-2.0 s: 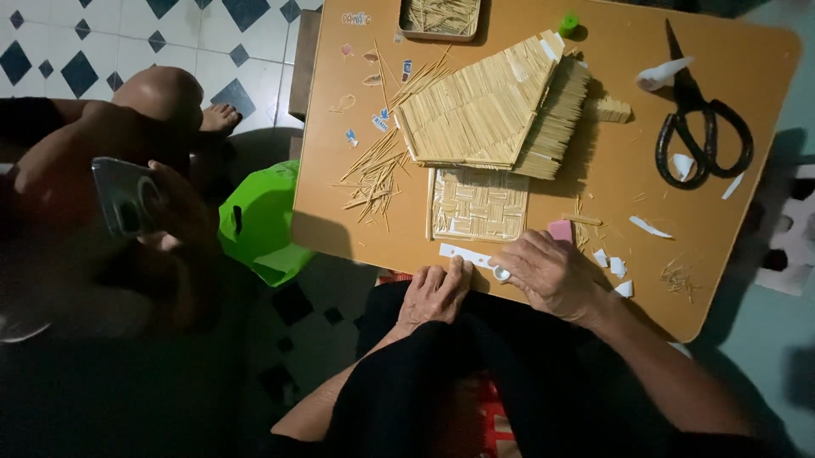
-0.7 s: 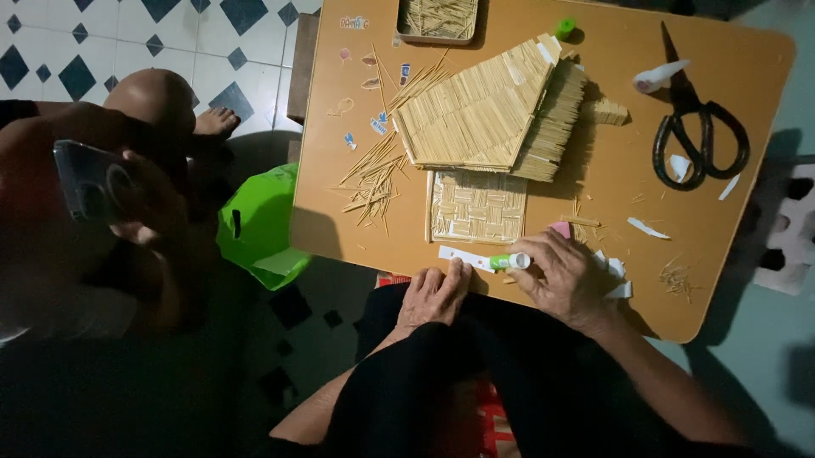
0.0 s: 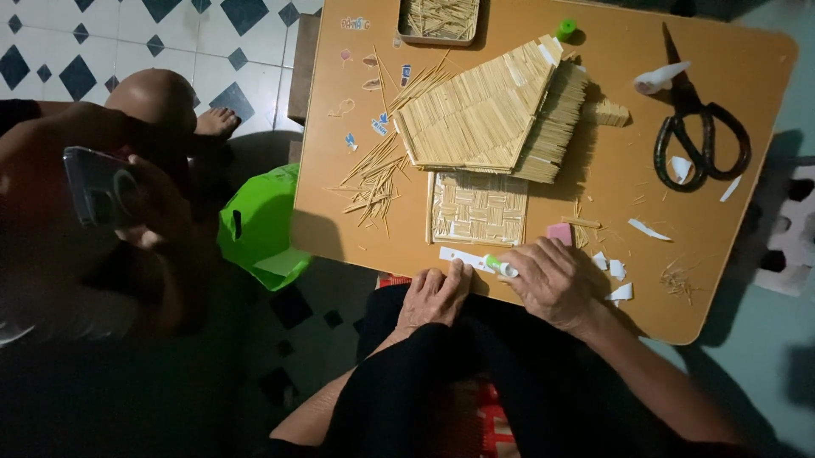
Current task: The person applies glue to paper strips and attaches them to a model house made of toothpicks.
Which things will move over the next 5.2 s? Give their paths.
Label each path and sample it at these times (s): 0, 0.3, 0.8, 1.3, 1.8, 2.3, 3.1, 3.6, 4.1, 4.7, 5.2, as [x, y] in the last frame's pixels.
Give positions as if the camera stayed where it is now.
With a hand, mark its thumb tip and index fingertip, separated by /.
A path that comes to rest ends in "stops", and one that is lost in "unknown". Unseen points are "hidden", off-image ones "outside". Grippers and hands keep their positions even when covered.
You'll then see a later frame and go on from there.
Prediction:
green and white glue stick: [499, 266] [501, 271] [472, 265] [457, 268] [457, 265] [449, 262] [452, 261] [452, 261] [473, 267] [500, 273] [489, 271]
white paper strip with dots: [467, 260] [466, 259] [460, 256] [447, 255] [448, 256] [446, 258] [446, 255] [447, 256] [459, 254] stops
left hand: [467, 285]/[469, 266] [465, 286]/[467, 268] [470, 288]/[469, 263] [472, 292]/[470, 273] [472, 292]/[469, 283] [472, 292]/[463, 282] [473, 292]/[465, 278] [471, 293]/[464, 285] [466, 291]/[468, 278] stops
right hand: [501, 275]/[502, 256] [503, 274]/[504, 260] [473, 267]/[470, 249] [456, 265]/[457, 255] [457, 260]/[460, 258] [448, 259]/[455, 255] [456, 259]/[464, 256] [457, 257]/[461, 255] [473, 266]/[476, 254] [498, 274]/[499, 263] [488, 270]/[489, 261]

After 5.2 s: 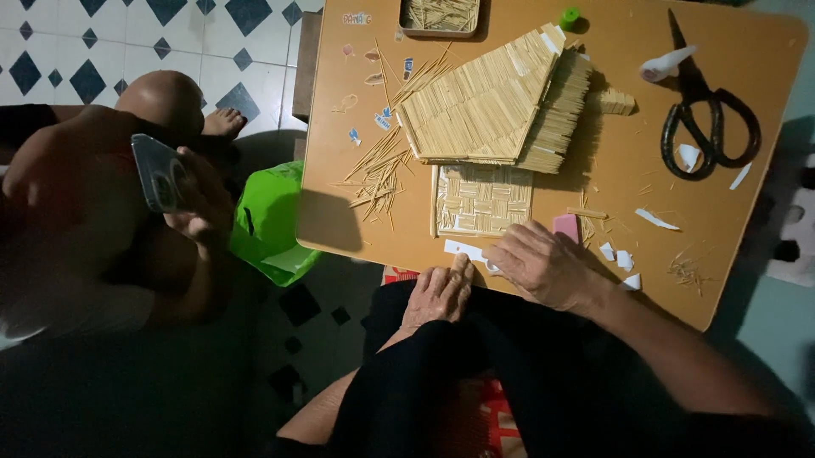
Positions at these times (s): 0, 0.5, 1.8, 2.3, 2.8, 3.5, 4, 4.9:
green and white glue stick: [493, 266] [458, 258] [493, 267] [511, 273] [665, 214] [646, 177] [640, 169] [638, 169]
white paper strip with dots: [469, 252] [451, 251] [469, 252] [473, 255] stops
left hand: [471, 288]/[472, 272] [472, 289]/[471, 286] [472, 289]/[474, 276] [474, 289]/[475, 271] [464, 298]/[473, 267] [460, 297]/[463, 284] [461, 290]/[469, 267] [441, 262]/[438, 246]
right hand: [492, 265]/[493, 256] [461, 253]/[467, 250] [491, 269]/[490, 254] [510, 274]/[506, 258] [667, 240]/[648, 218] [634, 184]/[659, 179] [630, 175]/[647, 167] [635, 185]/[657, 170]

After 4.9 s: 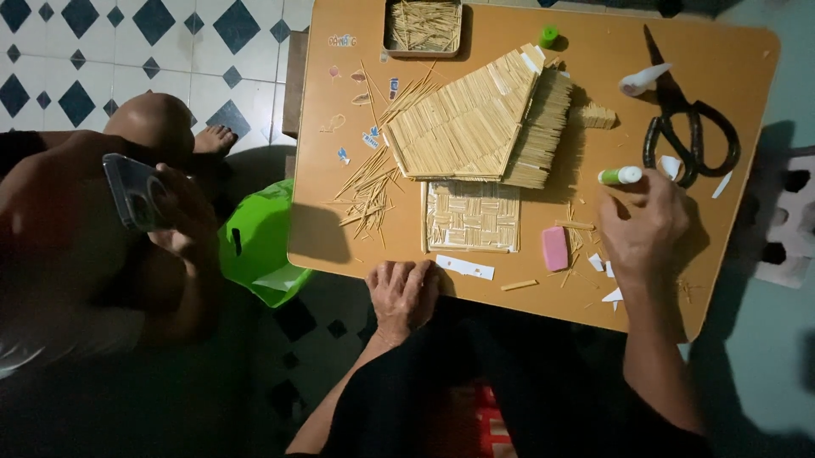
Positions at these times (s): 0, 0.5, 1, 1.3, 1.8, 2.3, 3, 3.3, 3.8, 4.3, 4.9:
left hand: [432, 272]/[428, 256] [440, 266]/[435, 256] [441, 266]/[436, 257] [436, 268]/[437, 262] [437, 271]/[438, 264] [442, 273]/[439, 264] [475, 274]/[478, 276] [474, 272]/[474, 279] [478, 280]/[476, 286] [411, 274]/[400, 255] [423, 277]/[415, 245]
right hand: [619, 190]/[638, 176] [500, 281]/[498, 270] [496, 270]/[494, 263] [496, 279]/[497, 276] [505, 275]/[504, 274] [505, 264]/[501, 263] [501, 270]/[500, 264] [486, 272]/[493, 278] [483, 272]/[492, 282] [492, 275]/[496, 280] [495, 274]/[500, 283]

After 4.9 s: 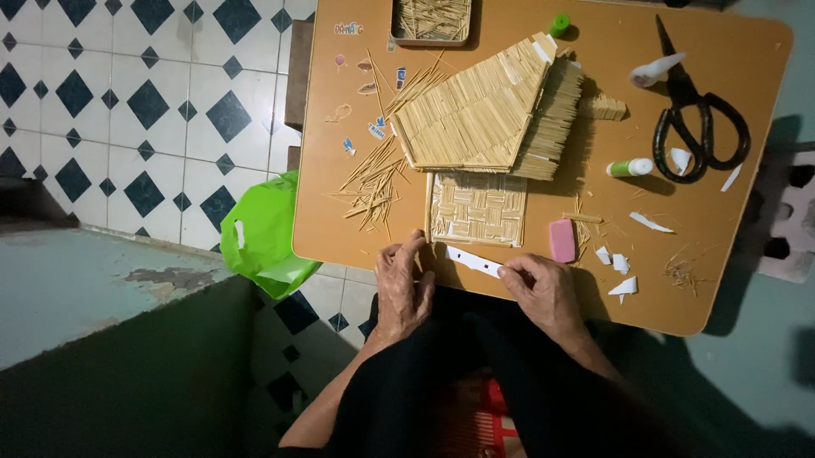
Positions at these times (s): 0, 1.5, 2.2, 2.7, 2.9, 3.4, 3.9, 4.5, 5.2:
left hand: [431, 272]/[424, 239] [429, 264]/[428, 251] [417, 253]/[415, 232] [420, 245]/[416, 226] [419, 244]/[418, 227] [419, 243]/[416, 226] [418, 251]/[415, 235] [407, 239]/[403, 221] [406, 237]/[403, 219]
right hand: [504, 270]/[508, 279] [506, 265]/[511, 271] [549, 240]/[540, 237] [546, 241]/[540, 239] [543, 243]/[540, 242] [548, 243]/[547, 238] [541, 250]/[544, 242] [534, 249]/[539, 243] [542, 248]/[543, 243]

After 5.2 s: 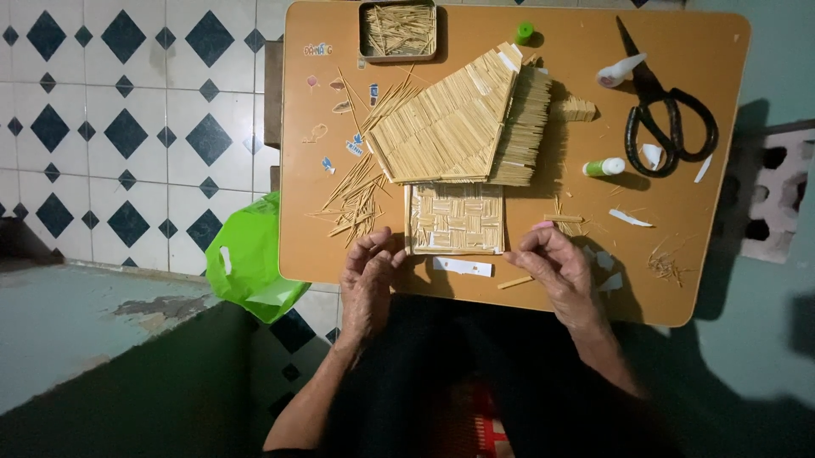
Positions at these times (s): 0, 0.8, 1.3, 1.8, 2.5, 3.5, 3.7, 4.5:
left hand: [388, 253]/[385, 235] [398, 257]/[400, 234] [402, 254]/[403, 236] [401, 251]/[403, 235] [401, 251]/[403, 236] [401, 255]/[403, 238] [402, 255]/[403, 240] [408, 258]/[407, 243]
right hand: [524, 255]/[525, 249] [522, 254]/[523, 250] [495, 272]/[490, 261] [494, 270]/[489, 264] [487, 260]/[489, 259] [488, 251]/[489, 254] stops

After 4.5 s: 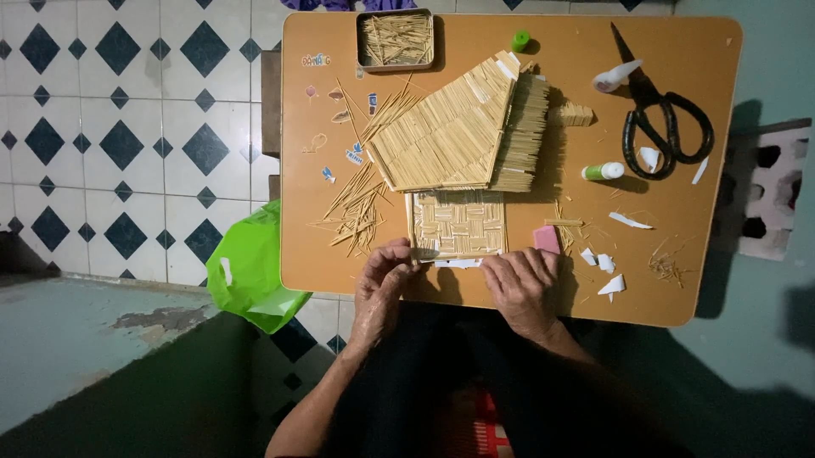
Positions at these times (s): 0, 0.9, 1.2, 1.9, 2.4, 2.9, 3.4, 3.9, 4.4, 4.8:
left hand: [409, 268]/[408, 253] [408, 267]/[407, 253] [412, 268]/[409, 254] [412, 271]/[410, 259] [424, 276]/[423, 266] [426, 278]/[429, 266] [439, 280]/[445, 271] stops

